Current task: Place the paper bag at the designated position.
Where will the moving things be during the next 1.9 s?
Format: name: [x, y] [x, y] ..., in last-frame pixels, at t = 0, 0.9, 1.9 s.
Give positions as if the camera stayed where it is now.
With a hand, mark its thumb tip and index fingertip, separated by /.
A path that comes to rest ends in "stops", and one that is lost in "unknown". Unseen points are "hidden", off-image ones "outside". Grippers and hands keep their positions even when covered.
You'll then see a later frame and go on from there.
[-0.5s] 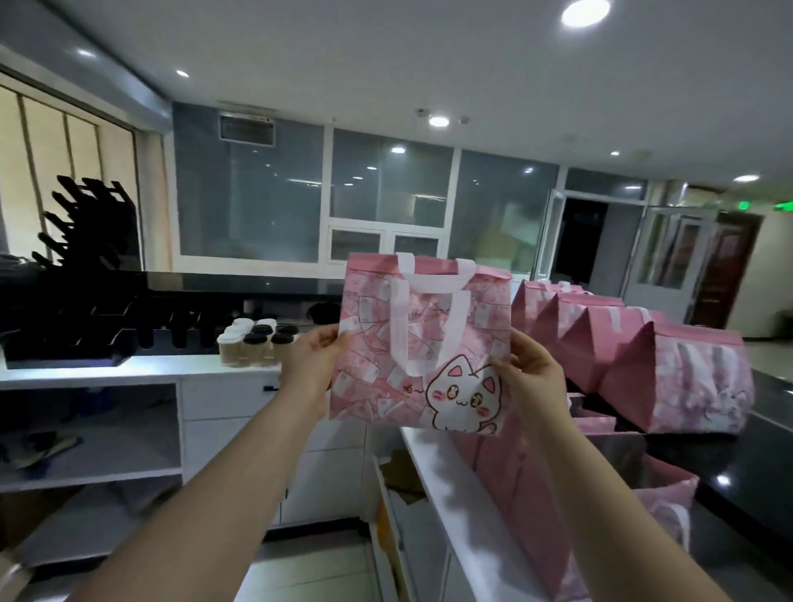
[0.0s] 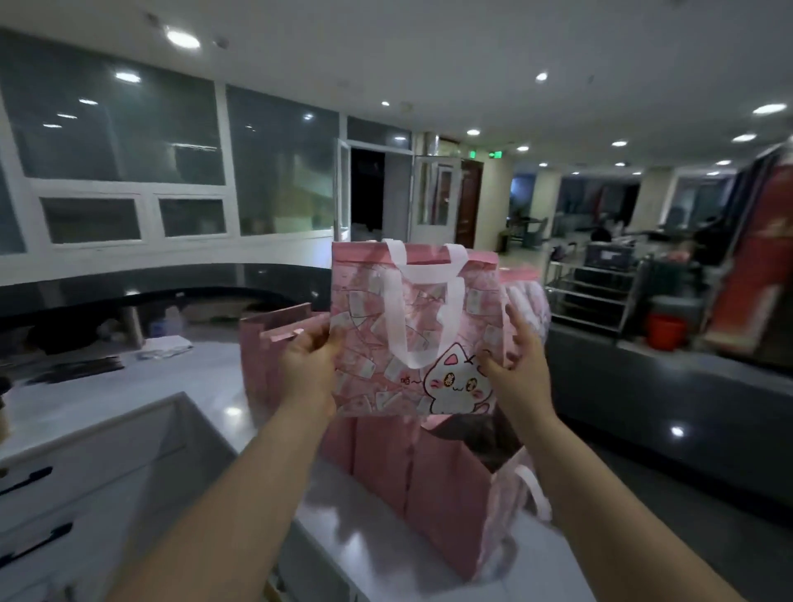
pink cat-print bag with white handles: [416, 330] [603, 340] [560, 331]
left hand: [343, 326]/[344, 324] [587, 356]/[582, 346] [524, 345]/[527, 330]
right hand: [477, 352]/[502, 305] [590, 382]/[619, 355] [561, 363]/[577, 351]

